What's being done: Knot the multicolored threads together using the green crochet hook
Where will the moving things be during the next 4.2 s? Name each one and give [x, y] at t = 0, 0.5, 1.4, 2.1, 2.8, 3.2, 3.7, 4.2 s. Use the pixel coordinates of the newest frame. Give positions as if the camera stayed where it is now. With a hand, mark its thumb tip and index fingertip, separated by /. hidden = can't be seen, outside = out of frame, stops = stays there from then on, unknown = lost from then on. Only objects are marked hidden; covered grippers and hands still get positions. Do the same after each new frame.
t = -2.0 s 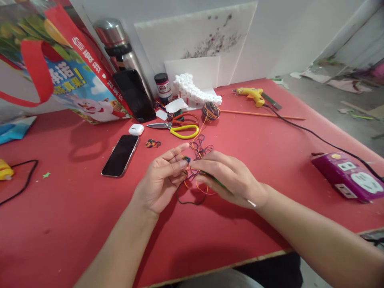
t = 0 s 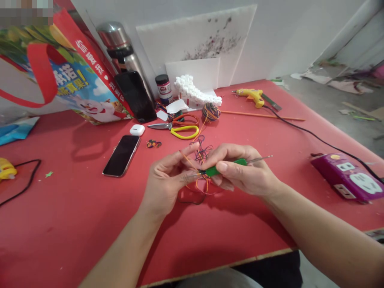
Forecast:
green crochet hook: [226, 166] [216, 157] [217, 162] [215, 168] [215, 156] [215, 161] [216, 167] [218, 161]
multicolored threads with knotted piece: [201, 174] [194, 162] [195, 164] [195, 170] [196, 161] stops
left hand: [205, 170]/[195, 145] [195, 160]/[188, 140] [196, 160]/[185, 135] [199, 163]/[186, 134] [200, 160]/[186, 135] [199, 159]/[178, 130] [195, 156]/[165, 128] [194, 158]/[167, 127]
right hand: [214, 164]/[206, 169] [209, 155]/[204, 152] [209, 160]/[202, 159] [208, 171]/[209, 168] [209, 152]/[211, 154] [208, 159]/[209, 160] [202, 164]/[203, 159] [210, 158]/[207, 156]

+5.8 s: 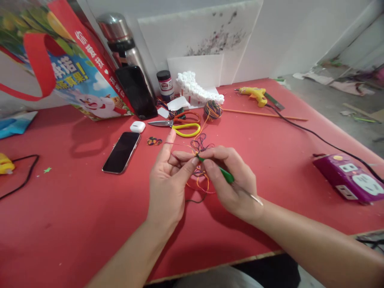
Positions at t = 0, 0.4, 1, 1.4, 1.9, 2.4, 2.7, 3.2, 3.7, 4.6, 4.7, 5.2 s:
green crochet hook: [220, 170] [221, 170] [224, 167] [226, 166] [220, 178] [227, 170] [230, 169] [234, 167] [240, 162] [223, 153] [223, 153] [222, 163]
multicolored threads with knotted piece: [199, 161] [196, 162] [194, 161] [192, 160] [197, 164] [193, 162] [192, 160] [190, 160] [192, 162] [192, 157] [192, 157] [195, 165]
left hand: [200, 156]/[173, 129] [195, 158]/[170, 124] [191, 156]/[166, 121] [191, 156]/[167, 121] [202, 159]/[171, 126] [194, 160]/[170, 122] [192, 158]/[167, 120] [190, 157]/[167, 120] [192, 159]/[174, 123] [192, 156]/[172, 126] [191, 156]/[172, 126] [198, 161]/[174, 123]
right hand: [207, 163]/[200, 158] [207, 170]/[201, 158] [212, 166]/[204, 155] [214, 166]/[206, 156] [205, 175]/[193, 166] [211, 171]/[198, 162] [211, 169]/[199, 162] [216, 165]/[202, 163] [223, 162]/[211, 162] [219, 146]/[209, 147] [219, 145]/[210, 146] [216, 161]/[205, 161]

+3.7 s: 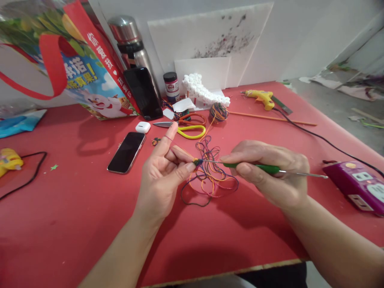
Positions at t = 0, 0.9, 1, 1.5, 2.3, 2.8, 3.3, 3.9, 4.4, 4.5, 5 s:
green crochet hook: [252, 167] [232, 156] [232, 156] [233, 168] [229, 158] [229, 159] [226, 167] [222, 158] [247, 155] [246, 155] [229, 171]
multicolored threads with knotted piece: [200, 165] [200, 160] [200, 160] [203, 168] [205, 160] [204, 160] [205, 161] [206, 162] [212, 174] [212, 174] [203, 168]
left hand: [200, 162]/[182, 124] [200, 158]/[179, 127] [199, 158]/[180, 127] [207, 163]/[182, 125] [204, 160]/[183, 131] [202, 161]/[180, 129] [209, 162]/[180, 125] [205, 165]/[186, 130] [213, 175]/[205, 134] [215, 175]/[206, 135] [211, 170]/[179, 129]
right hand: [233, 166]/[221, 166] [229, 149]/[217, 150] [228, 148]/[218, 149] [226, 165]/[215, 164] [224, 150]/[212, 146] [223, 152]/[212, 147] [214, 161]/[205, 150] [225, 143]/[209, 151] [234, 137]/[225, 163] [236, 136]/[227, 164] [214, 171]/[205, 163]

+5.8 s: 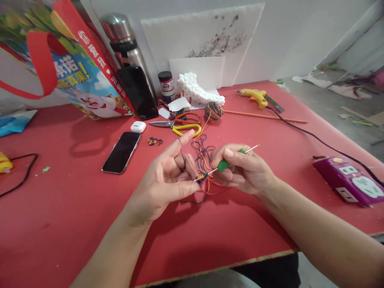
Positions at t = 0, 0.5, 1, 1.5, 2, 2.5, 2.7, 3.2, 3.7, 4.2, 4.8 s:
green crochet hook: [231, 160] [242, 161] [241, 161] [240, 160] [238, 161] [221, 182] [216, 188] [223, 188] [240, 162] [241, 157] [236, 159]
multicolored threads with knotted piece: [202, 177] [208, 185] [207, 183] [206, 182] [204, 178] [195, 168] [194, 166] [193, 164] [200, 170] [201, 173] [204, 175]
left hand: [206, 183]/[196, 131] [212, 194]/[203, 136] [210, 190]/[202, 135] [210, 189]/[199, 135] [209, 185]/[196, 138] [200, 170]/[194, 141] [200, 165]/[187, 134] [195, 159]/[180, 120] [199, 167]/[196, 127] [200, 173]/[200, 130] [208, 174]/[202, 130]
right hand: [224, 150]/[214, 166] [224, 159]/[221, 173] [222, 160]/[219, 170] [222, 158]/[219, 170] [218, 159]/[218, 168] [203, 184]/[193, 171] [198, 179]/[190, 169] [205, 179]/[195, 172] [218, 160]/[216, 169] [223, 155]/[222, 163] [221, 155]/[220, 167]

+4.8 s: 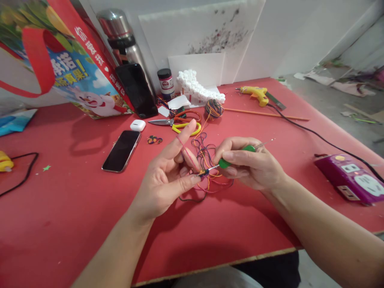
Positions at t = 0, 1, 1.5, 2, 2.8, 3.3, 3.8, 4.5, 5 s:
green crochet hook: [236, 157] [225, 154] [234, 157] [229, 165] [228, 167] [225, 152] [225, 158] [222, 169] [226, 163]
multicolored threads with knotted piece: [203, 173] [200, 161] [205, 164] [198, 162] [198, 164] [200, 156] [199, 160] stops
left hand: [208, 172]/[201, 127] [200, 159]/[191, 131] [208, 164]/[193, 133] [202, 157]/[185, 132] [203, 159]/[184, 130] [200, 158]/[182, 130] [202, 158]/[180, 128] [202, 153]/[163, 118] [200, 158]/[161, 119]
right hand: [221, 153]/[220, 165] [217, 151]/[213, 152] [223, 155]/[221, 156] [216, 164]/[208, 157] [214, 170]/[206, 163] [217, 144]/[207, 141] [214, 155]/[206, 153] [206, 164]/[198, 155] [216, 159]/[205, 152]

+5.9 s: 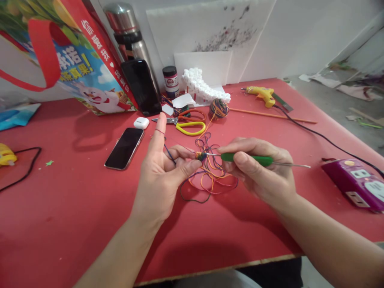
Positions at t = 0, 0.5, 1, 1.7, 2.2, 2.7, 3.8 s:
green crochet hook: [247, 159] [258, 157] [258, 153] [234, 151] [234, 162] [227, 155] [228, 146]
multicolored threads with knotted piece: [203, 160] [205, 162] [209, 169] [202, 159] [205, 165] [204, 157] [210, 148]
left hand: [202, 156]/[165, 112] [208, 161]/[173, 113] [214, 166]/[182, 118] [205, 158]/[175, 118] [210, 161]/[181, 118] [203, 157]/[182, 125] [214, 144]/[187, 115]
right hand: [232, 155]/[223, 152] [241, 153]/[229, 154] [244, 150]/[233, 157] [227, 143]/[218, 147] [225, 155]/[213, 158] [222, 145]/[212, 146] [227, 137]/[215, 137]

